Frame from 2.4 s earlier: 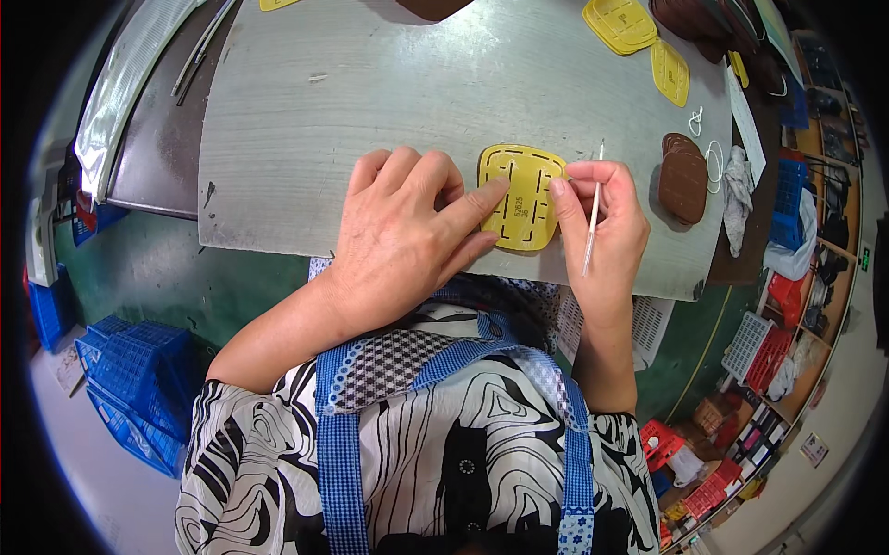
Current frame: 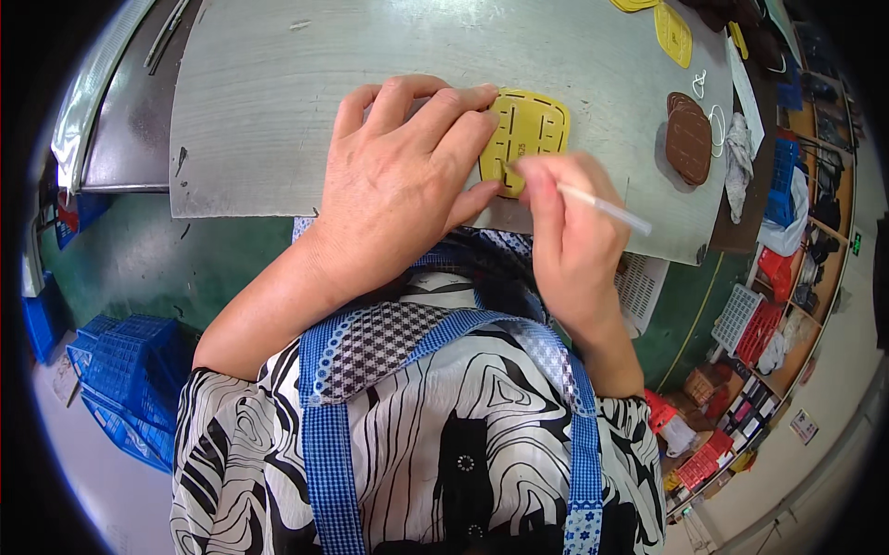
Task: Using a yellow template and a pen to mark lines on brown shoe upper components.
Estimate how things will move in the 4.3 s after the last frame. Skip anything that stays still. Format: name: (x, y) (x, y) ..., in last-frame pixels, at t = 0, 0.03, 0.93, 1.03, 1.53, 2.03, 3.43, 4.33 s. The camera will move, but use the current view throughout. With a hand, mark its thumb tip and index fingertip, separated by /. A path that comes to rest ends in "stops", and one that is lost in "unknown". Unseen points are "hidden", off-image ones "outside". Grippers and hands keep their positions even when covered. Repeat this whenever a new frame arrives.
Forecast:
yellow slotted template: (524, 143) (524, 143) (524, 143) (524, 143) (524, 143) (524, 143) (684, 163) (555, 162)
thin white marking pen: (583, 198) (577, 210) (596, 133) (594, 181) (627, 139) (640, 184) (718, 240) (632, 182)
brown shoe upper piece: hidden hidden hidden hidden hidden hidden (516, 117) (538, 141)
left hand: (479, 182)/(489, 120) (477, 182)/(487, 121) (482, 179)/(488, 124) (477, 182)/(488, 118) (481, 177)/(526, 141) (477, 177)/(522, 139) (480, 249)/(520, 160) (481, 196)/(523, 152)
right hand: (528, 157)/(525, 162) (527, 174)/(523, 179) (542, 107)/(539, 116) (534, 155)/(532, 164) (584, 113)/(568, 122) (582, 155)/(564, 164) (709, 184)/(704, 178) (592, 145)/(601, 124)

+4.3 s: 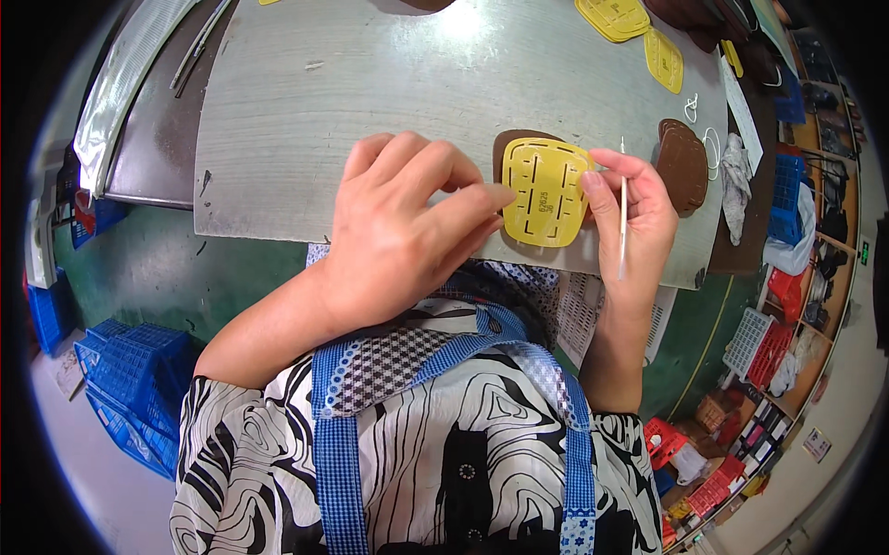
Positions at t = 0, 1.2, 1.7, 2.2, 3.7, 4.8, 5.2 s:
yellow slotted template: (545, 193) (530, 181) stops
thin white marking pen: (622, 208) (591, 133) (643, 211) (596, 166) (631, 172) (623, 244) (624, 211)
left hand: (477, 227)/(512, 185) (486, 219)/(509, 191) (484, 214)/(509, 173) (490, 214)/(501, 157) (488, 206)/(537, 180) unknown
right hand: (583, 175)/(591, 153) (552, 122)/(542, 132) (612, 188)/(586, 196) (541, 143)/(541, 149) (591, 148)/(576, 156) (578, 222)/(563, 228) (582, 188)/(570, 192)

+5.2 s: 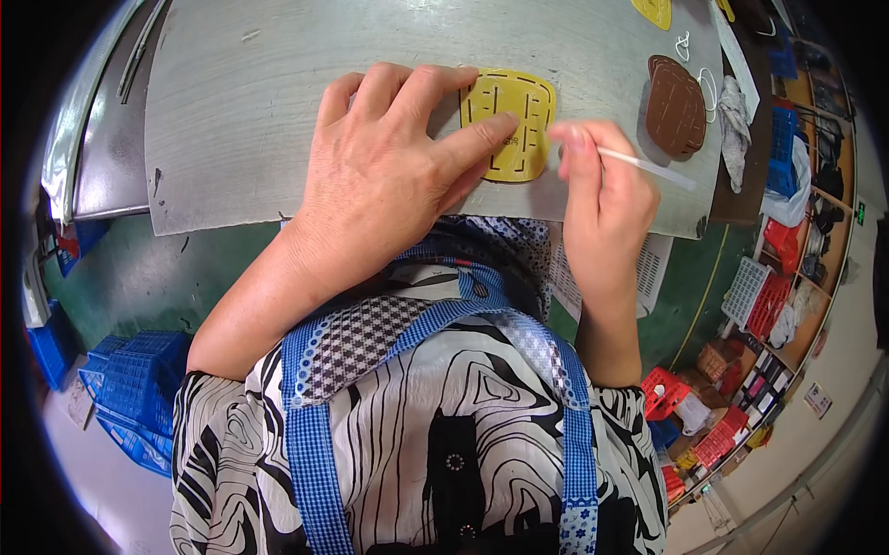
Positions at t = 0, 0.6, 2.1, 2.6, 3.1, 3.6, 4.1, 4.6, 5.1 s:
yellow slotted template: (508, 125) (508, 125) (484, 112) (478, 109) stops
thin white marking pen: (620, 157) (613, 178) (583, 122) (585, 102) (561, 48) (573, 85) (548, 164) (555, 169) (591, 87)
left hand: (462, 158)/(510, 122) (457, 146)/(497, 113) (446, 165)/(457, 100) (450, 165)/(456, 98) (445, 162)/(450, 121) (443, 156)/(443, 100) (443, 155)/(437, 92) (443, 156)/(440, 91) (446, 147)/(484, 103)
right hand: (570, 132)/(557, 138) (572, 150)/(554, 154) (519, 90)/(543, 78) (528, 71)/(558, 41) (510, 38)/(503, 52) (527, 62)/(506, 72) (490, 144)/(489, 147) (497, 149)/(499, 155) (537, 68)/(525, 79)

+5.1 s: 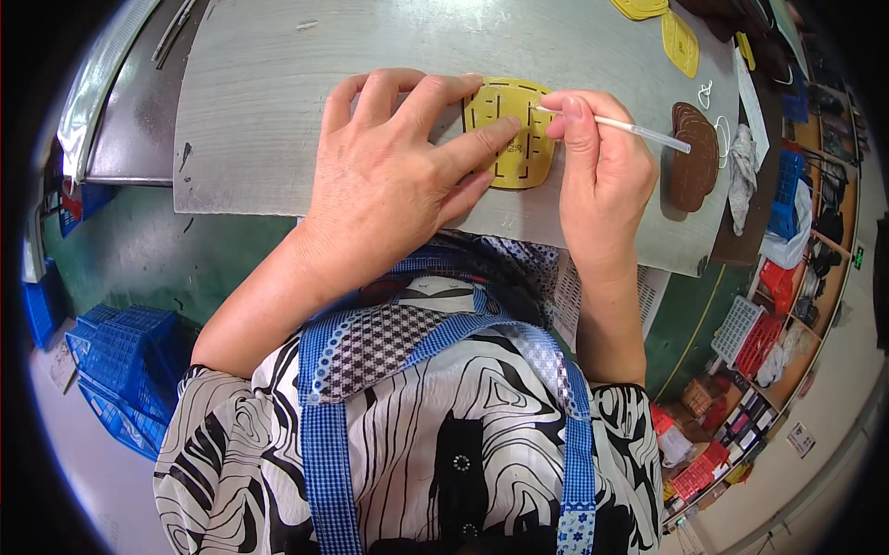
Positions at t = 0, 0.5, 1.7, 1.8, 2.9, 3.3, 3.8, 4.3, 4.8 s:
yellow slotted template: (510, 133) (510, 133) (670, 133) (708, 163) (502, 145) stops
thin white marking pen: (613, 123) (633, 159) (663, 169) (657, 167) (584, 150) (628, 131) (624, 173) (580, 120) (580, 121)
brown shoe upper piece: hidden hidden (665, 142) (694, 158) stops
brown shoe upper piece: hidden hidden outside outside (499, 145) hidden hidden hidden hidden
left hand: (470, 166)/(511, 128) (463, 170)/(502, 127) (350, 63)/outside (397, 122)/(427, 29) (457, 186)/(478, 127) (440, 182)/(463, 120) (438, 191)/(455, 126) (463, 190)/(469, 142) (461, 187)/(442, 146)
right hand: (566, 101)/(552, 109) (573, 129)/(555, 141) (674, 141)/(681, 146) (729, 188)/(726, 185) (536, 128)/(555, 110) (697, 108)/(614, 111) (683, 111)/(642, 180) (519, 100)/(509, 111) (518, 104)/(506, 121)

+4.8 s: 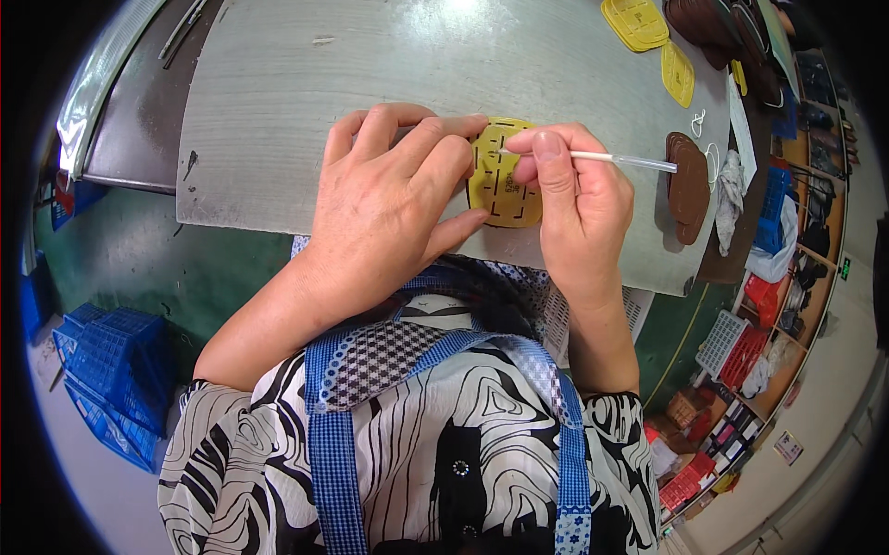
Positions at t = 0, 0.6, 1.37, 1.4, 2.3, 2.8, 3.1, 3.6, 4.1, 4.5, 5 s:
yellow slotted template: (506, 173) (506, 173) (506, 173) (506, 173) (506, 173) (506, 173) (506, 173) (506, 173) (507, 175) (693, 188) (527, 191)
thin white marking pen: (588, 155) (572, 115) (580, 155) (580, 152) (569, 241) (613, 166) (585, 262) (609, 184) (612, 202) (724, 229) (613, 206)
brown shoe upper piece: hidden hidden hidden hidden hidden hidden hidden hidden (504, 174) (677, 189) (688, 190)
brown shoe upper piece: hidden hidden hidden hidden hidden hidden hidden hidden hidden outside (503, 169)
left hand: (468, 211)/(454, 171) (466, 204)/(464, 166) (465, 205)/(481, 142) (465, 205)/(481, 143) (468, 204)/(477, 147) (466, 201)/(507, 167) (462, 199)/(504, 162) (459, 201)/(505, 165) (458, 186)/(504, 110) (429, 49)/outside (451, 221)/(479, 182)
right hand: (531, 136)/(517, 151) (527, 103)/(521, 114) (532, 137)/(530, 143) (518, 132)/(521, 139) (515, 214)/(518, 222) (569, 141)/(556, 148) (538, 228)/(533, 234) (570, 157)/(559, 163) (588, 162)/(591, 147) (718, 205)/(721, 207) (568, 167)/(577, 148)

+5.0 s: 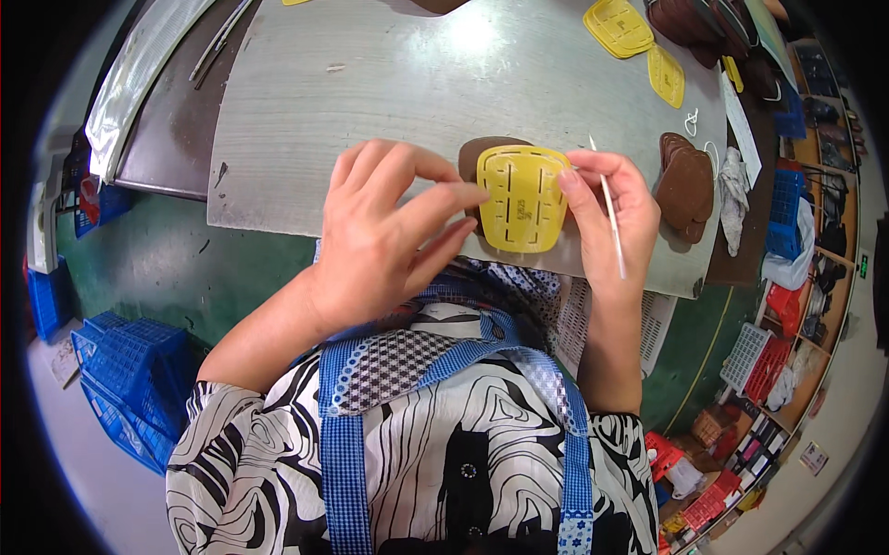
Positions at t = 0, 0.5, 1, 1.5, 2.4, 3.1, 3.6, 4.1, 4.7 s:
yellow slotted template: (524, 198) (505, 188) (501, 187) (501, 187) (501, 187) (501, 187) (501, 187) (501, 187) (518, 197)
thin white marking pen: (608, 208) (587, 196) (584, 156) (611, 181) (565, 219) (601, 223) (585, 269) (598, 199) (580, 201)
brown shoe upper piece: (497, 178) (503, 188) hidden hidden hidden hidden hidden hidden (513, 197)
left hand: (454, 229)/(475, 190) (468, 227)/(480, 169) (464, 225)/(481, 195) (463, 226)/(488, 197) (466, 224)/(468, 168) (465, 224)/(484, 173) (462, 224)/(501, 180) (462, 225)/(501, 184) (475, 211)/(519, 139)
right hand: (562, 173)/(571, 155) (544, 160)/(555, 152) (539, 137)/(523, 154) (577, 157)/(567, 168) (517, 203)/(516, 209) (556, 201)/(536, 208) (539, 241)/(534, 246) (554, 178)/(548, 184) (536, 180)/(554, 165)

